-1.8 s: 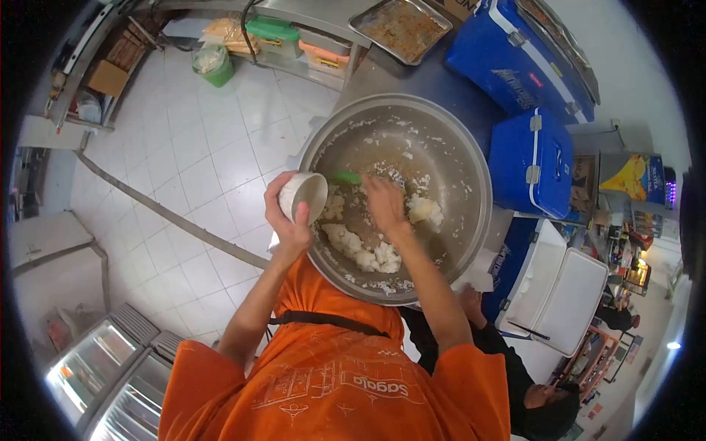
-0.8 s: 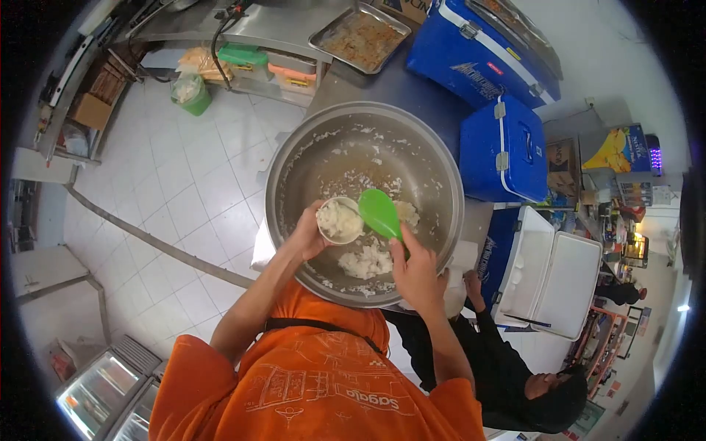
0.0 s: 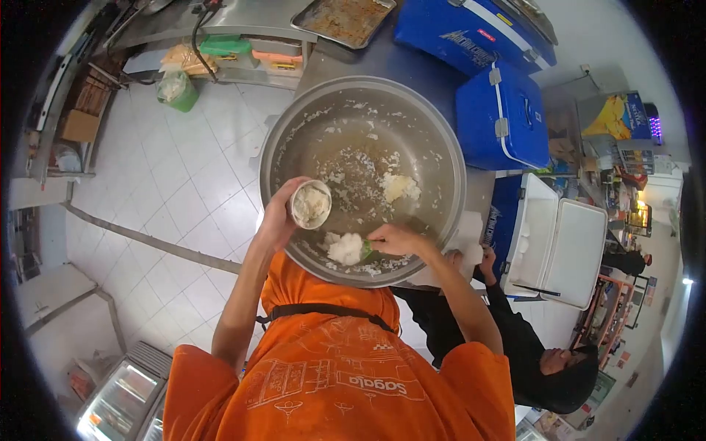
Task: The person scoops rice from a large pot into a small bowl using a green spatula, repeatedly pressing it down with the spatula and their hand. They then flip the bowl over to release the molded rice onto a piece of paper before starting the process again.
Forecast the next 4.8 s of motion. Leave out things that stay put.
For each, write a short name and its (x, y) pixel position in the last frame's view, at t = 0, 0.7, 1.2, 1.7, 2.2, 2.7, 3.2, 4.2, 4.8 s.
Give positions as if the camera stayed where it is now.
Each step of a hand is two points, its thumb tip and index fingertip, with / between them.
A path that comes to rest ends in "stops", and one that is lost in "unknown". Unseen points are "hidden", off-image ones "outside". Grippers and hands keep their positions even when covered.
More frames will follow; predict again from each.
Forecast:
small white bowl: (310, 204) (344, 197) (328, 201) (260, 201) (271, 199) (315, 193) (267, 196) (295, 215) (364, 208)
green rice spatula: (362, 248) (390, 187) (339, 201) (310, 187) (307, 205) (381, 202) (356, 189) (382, 243) (371, 213)
left hand: (294, 179)/(311, 178) (332, 174)/(352, 180) (311, 177)/(324, 177) (232, 182)/(251, 175) (247, 180)/(261, 173) (304, 167)/(317, 170) (252, 179)/(266, 172) (273, 190)/(294, 185) (358, 181)/(373, 193)
right hand: (373, 242)/(364, 238) (397, 220)/(396, 198) (363, 217)/(362, 220) (331, 192)/(329, 184) (323, 207)/(321, 201) (390, 222)/(388, 206) (379, 201)/(376, 187) (391, 248)/(394, 249) (372, 246)/(383, 217)

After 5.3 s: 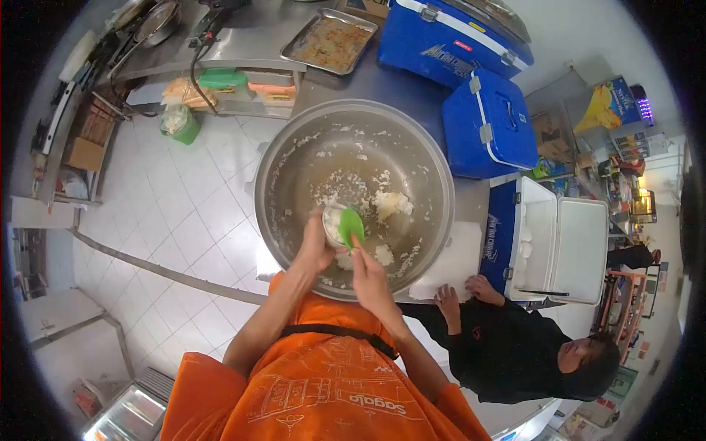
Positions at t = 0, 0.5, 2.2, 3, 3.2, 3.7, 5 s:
small white bowl: (335, 226) (336, 238) (381, 244) (492, 269) (408, 255) (259, 223) (280, 207)
green rice spatula: (351, 227) (365, 225) (418, 254) (418, 254) (399, 250) (366, 242) (328, 240)
left hand: (324, 206)/(342, 207) (332, 210)/(345, 215) (361, 225)/(353, 202) (349, 234)/(348, 228) (391, 244)/(402, 232) (228, 213)/(252, 200) (264, 188)/(276, 185)
right hand: (356, 250)/(357, 232) (367, 245)/(360, 245) (397, 231)/(372, 216) (512, 264)/(504, 261) (418, 244)/(417, 234) (383, 246)/(383, 243) (344, 249)/(340, 247)

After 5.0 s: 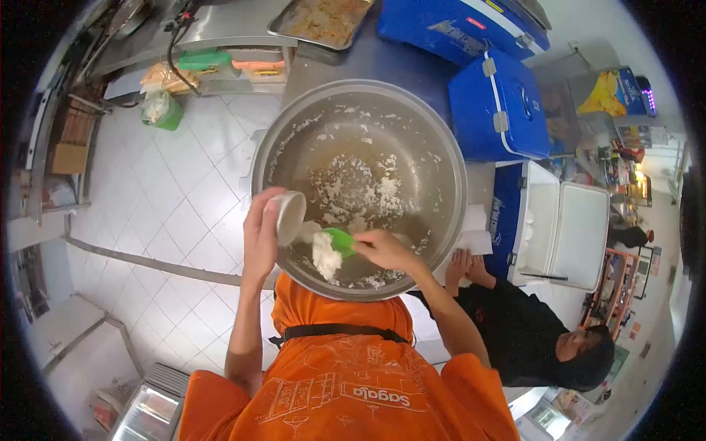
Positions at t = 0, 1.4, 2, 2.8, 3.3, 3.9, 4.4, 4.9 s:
small white bowl: (287, 217) (256, 234) (329, 231) (322, 216) (325, 216) (270, 233) (225, 229) (230, 235)
green rice spatula: (339, 241) (314, 202) (381, 235) (366, 216) (372, 208) (377, 162) (402, 147) (321, 219)
left hand: (267, 199)/(279, 190) (218, 242)/(231, 211) (315, 203)/(330, 200) (304, 195)/(331, 192) (308, 195)/(332, 191) (241, 217)/(258, 203) (203, 222)/(211, 203) (202, 227)/(213, 209)
right hand: (355, 249)/(350, 245) (343, 200)/(334, 182) (398, 247)/(392, 232) (377, 232)/(377, 229) (382, 224)/(386, 225) (389, 179)/(392, 164) (404, 170)/(409, 155) (345, 216)/(339, 206)

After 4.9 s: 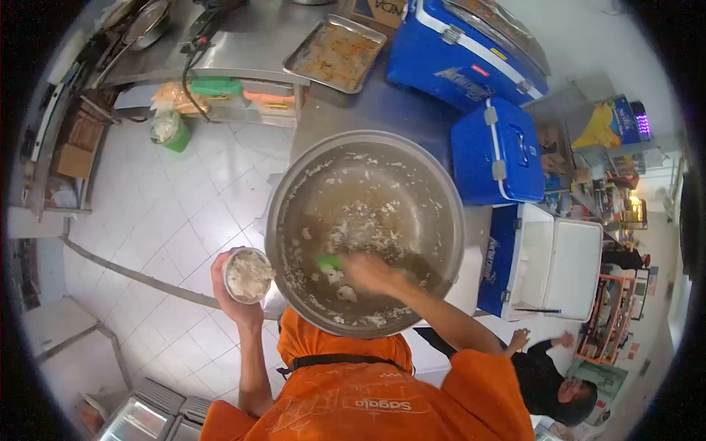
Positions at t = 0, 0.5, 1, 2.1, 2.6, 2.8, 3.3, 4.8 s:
small white bowl: (247, 276) (260, 276) (260, 278) (252, 283) (252, 284) (257, 279) (263, 274) (320, 251)
green rice spatula: (329, 262) (408, 224) (372, 292) (340, 277) (355, 239) (335, 280) (311, 240) (354, 252)
left hand: (220, 266)/(231, 250) (230, 273)/(243, 251) (228, 273)/(244, 251) (221, 281)/(235, 257) (223, 284)/(232, 259) (226, 280)/(240, 254) (230, 274)/(243, 248) (304, 233)/(324, 231)
right hand: (351, 260)/(345, 250) (412, 243)/(412, 239) (386, 295)/(388, 292) (359, 282)/(364, 280) (370, 252)/(365, 239) (358, 285)/(354, 273) (320, 256)/(322, 250) (363, 276)/(357, 274)

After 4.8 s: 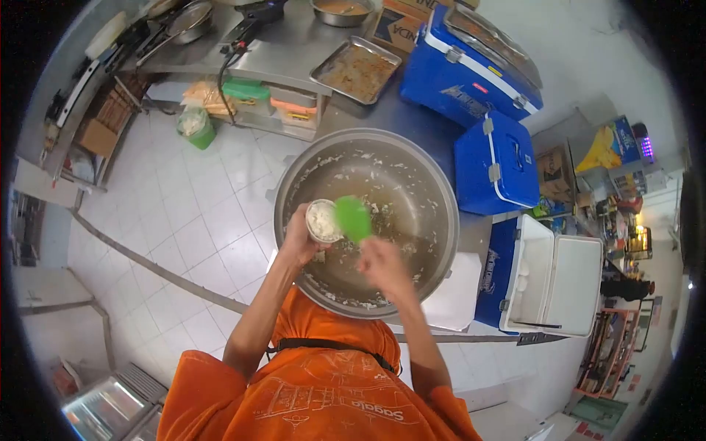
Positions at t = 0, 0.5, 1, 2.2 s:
small white bowl: (324, 220) (259, 232) (255, 234) (237, 258)
green rice spatula: (354, 219) (318, 214) (330, 264) (313, 241)
left hand: (312, 203)/(329, 203) (240, 209)/(257, 201) (237, 214)/(254, 205) (224, 240)/(235, 228)
right hand: (360, 241)/(355, 243) (340, 225)/(339, 219) (352, 259)/(339, 251) (333, 241)/(330, 237)

